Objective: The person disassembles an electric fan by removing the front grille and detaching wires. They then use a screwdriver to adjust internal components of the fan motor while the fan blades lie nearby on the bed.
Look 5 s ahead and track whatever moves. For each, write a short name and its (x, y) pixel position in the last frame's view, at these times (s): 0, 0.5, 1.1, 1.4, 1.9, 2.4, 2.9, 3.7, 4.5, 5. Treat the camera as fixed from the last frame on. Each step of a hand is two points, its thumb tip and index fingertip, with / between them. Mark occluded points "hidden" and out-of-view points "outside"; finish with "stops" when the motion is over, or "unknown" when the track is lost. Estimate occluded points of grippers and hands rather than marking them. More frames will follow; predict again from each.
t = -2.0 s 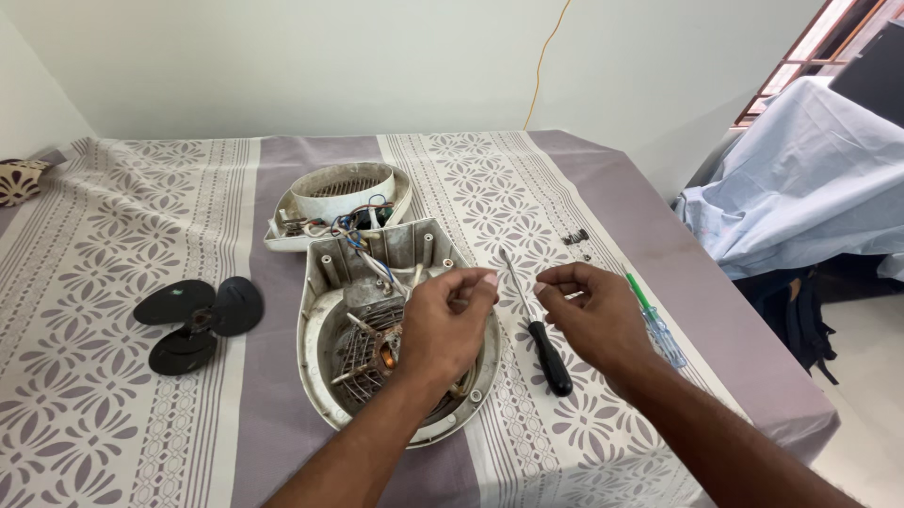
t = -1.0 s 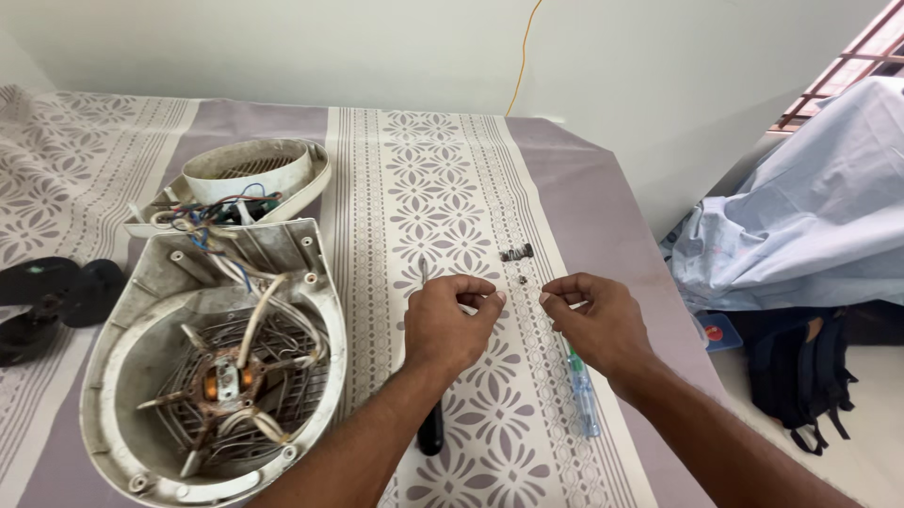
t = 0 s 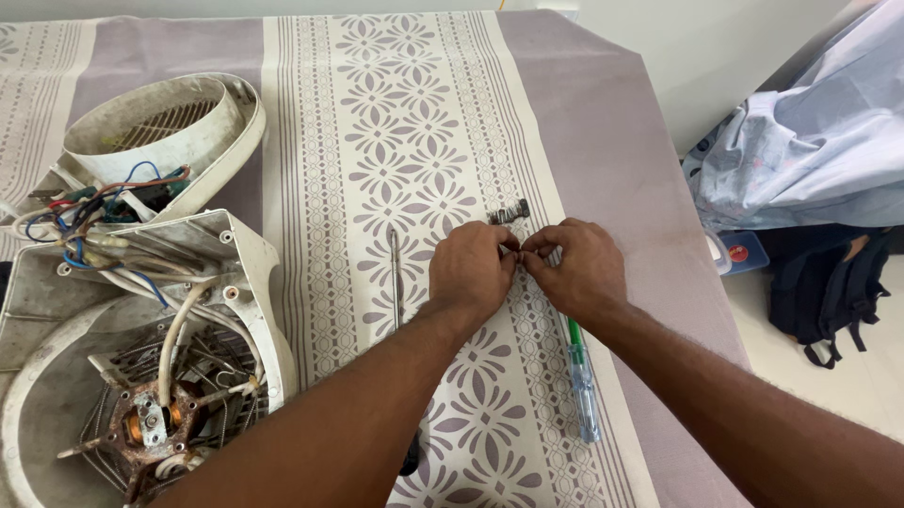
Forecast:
small metal screw: (520, 254) (523, 249) (515, 267) (485, 298) (399, 338) (262, 372) (196, 364) (219, 357) (218, 353) hidden
left hand: (512, 257)/(512, 247) (518, 253)/(516, 242) (511, 256)/(509, 239) (480, 259)/(483, 247) (418, 268)/(417, 258) (340, 301)/(328, 270) (303, 355)/(285, 286) (297, 366)/(298, 295) (294, 365)/(299, 298) (311, 374)/(307, 296)
right hand: (527, 260)/(533, 254) (528, 256)/(536, 248) (519, 257)/(527, 251) (497, 265)/(498, 255) (434, 276)/(427, 260) (367, 290)/(370, 280) (332, 298)/(337, 283) (349, 313)/(349, 299) stops

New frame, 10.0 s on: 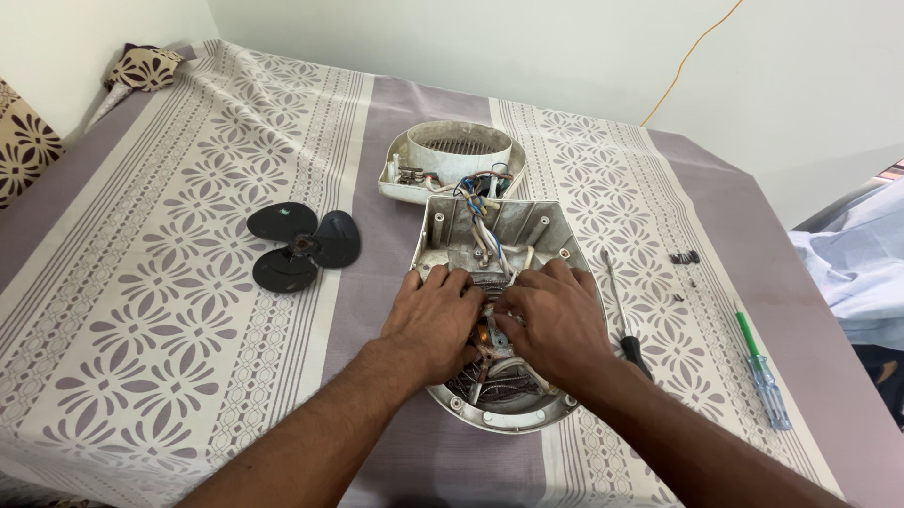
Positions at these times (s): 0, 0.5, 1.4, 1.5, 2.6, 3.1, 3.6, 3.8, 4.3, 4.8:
left hand: (471, 362)/(471, 304) (474, 359)/(474, 301) (473, 357)/(474, 302) (473, 356)/(475, 300) (506, 279)/(495, 257) (545, 281)/(535, 266) (626, 318)/(606, 304) (599, 307)/(588, 312) (543, 290)/(557, 321) (547, 307)/(568, 323)
right hand: (496, 323)/(504, 308) (502, 325)/(502, 313) (503, 323)/(512, 316) (502, 325)/(505, 310) (544, 305)/(550, 276) (581, 301)/(584, 280) (658, 340)/(657, 324) (647, 342)/(643, 328) (602, 339)/(591, 342) (591, 354)/(591, 347)

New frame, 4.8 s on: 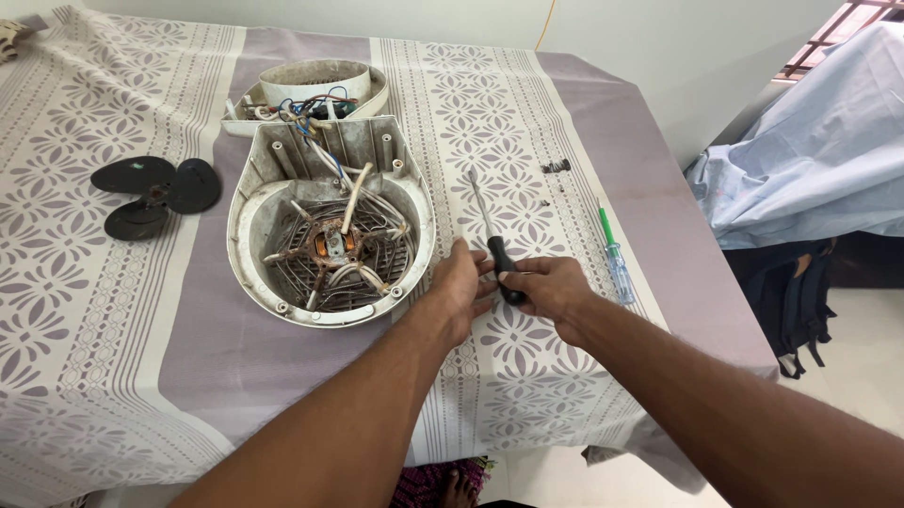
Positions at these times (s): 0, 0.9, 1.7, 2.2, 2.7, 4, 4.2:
black-handled screwdriver: (496, 243) (518, 177) (423, 143) (311, 108) (213, 99) (164, 91) (127, 85)
left hand: (458, 241)/(488, 256) (478, 197)/(483, 218) (404, 165)/(414, 195) (359, 252)/(356, 226) (385, 256)/(383, 241) stops
right hand: (505, 280)/(509, 275) (510, 242)/(507, 223) (449, 107)/(451, 105) (403, 88)/(411, 67) (386, 102)/(397, 79) (359, 118)/(374, 56) (337, 129)/(377, 80)

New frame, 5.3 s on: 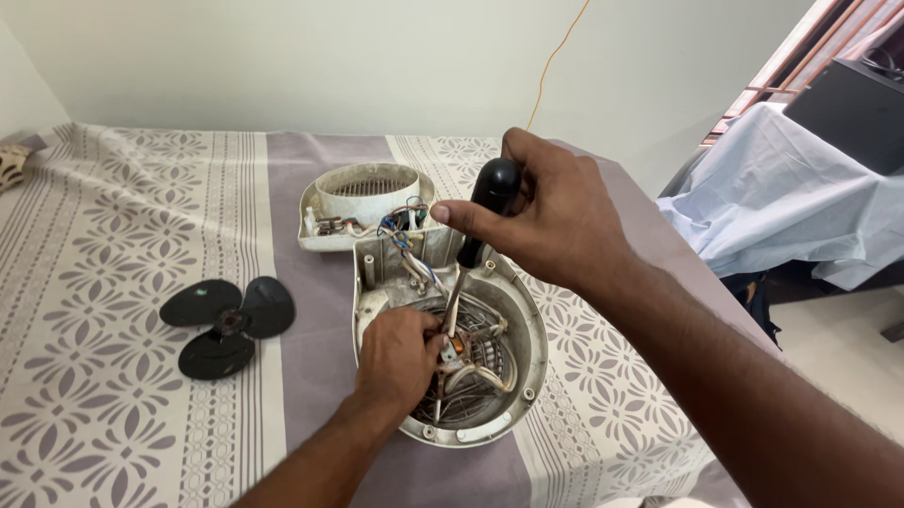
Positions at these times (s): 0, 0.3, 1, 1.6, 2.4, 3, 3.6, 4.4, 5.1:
black-handled screwdriver: (468, 258) (474, 257) (470, 252) (471, 253) (483, 248) (476, 255) (481, 255) (475, 248) (473, 256)
left hand: (443, 338)/(437, 328) (452, 348)/(445, 333) (459, 341)/(449, 332) (456, 340)/(447, 328) (451, 341)/(441, 332) (448, 340)/(435, 331) (447, 340)/(436, 331) (472, 292)/(460, 281) (468, 295)/(459, 281)
right hand: (441, 219)/(512, 208) (445, 209)/(483, 175) (475, 197)/(484, 191) (455, 189)/(510, 199) (499, 218)/(510, 183) (457, 195)/(519, 227) (496, 218)/(484, 177) (469, 210)/(523, 212) (461, 222)/(479, 195)

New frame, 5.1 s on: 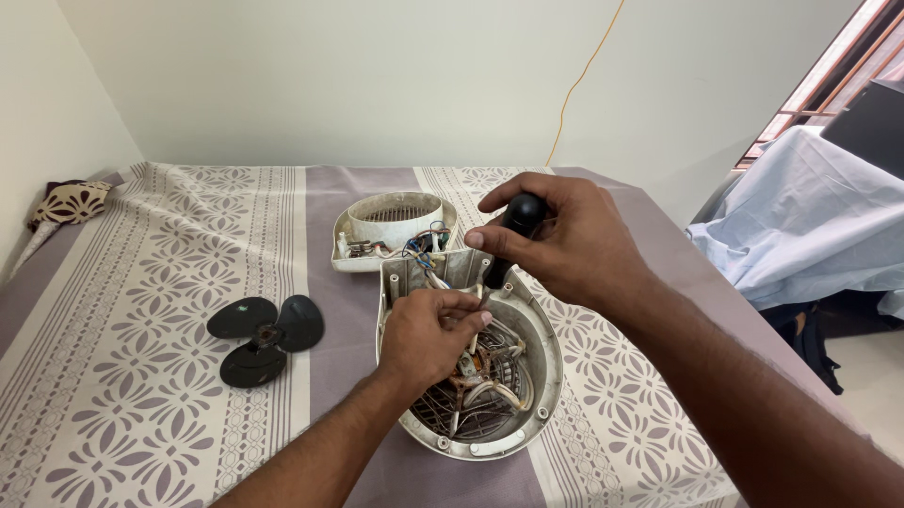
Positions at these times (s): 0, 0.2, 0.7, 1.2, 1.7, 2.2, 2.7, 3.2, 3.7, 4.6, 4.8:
black-handled screwdriver: (493, 279) (492, 279) (489, 277) (489, 276) (485, 273) (491, 271) (483, 268) (470, 278) (449, 278) (462, 283) (469, 286)
left hand: (489, 317)/(481, 304) (488, 317)/(478, 306) (484, 318)/(478, 305) (485, 317)/(479, 304) (480, 317)/(476, 304) (482, 315)/(480, 303) (476, 313)/(474, 301) (465, 320)/(462, 309) (445, 321)/(442, 311) (457, 329)/(450, 319) (463, 328)/(456, 319)
right hand: (479, 245)/(498, 220) (482, 244)/(486, 184) (481, 249)/(514, 215) (505, 260)/(494, 186) (480, 252)/(492, 218) (488, 245)/(490, 204) (483, 237)/(493, 209) (463, 252)/(472, 212) (461, 259)/(446, 219) (482, 257)/(454, 213) (470, 258)/(476, 224)

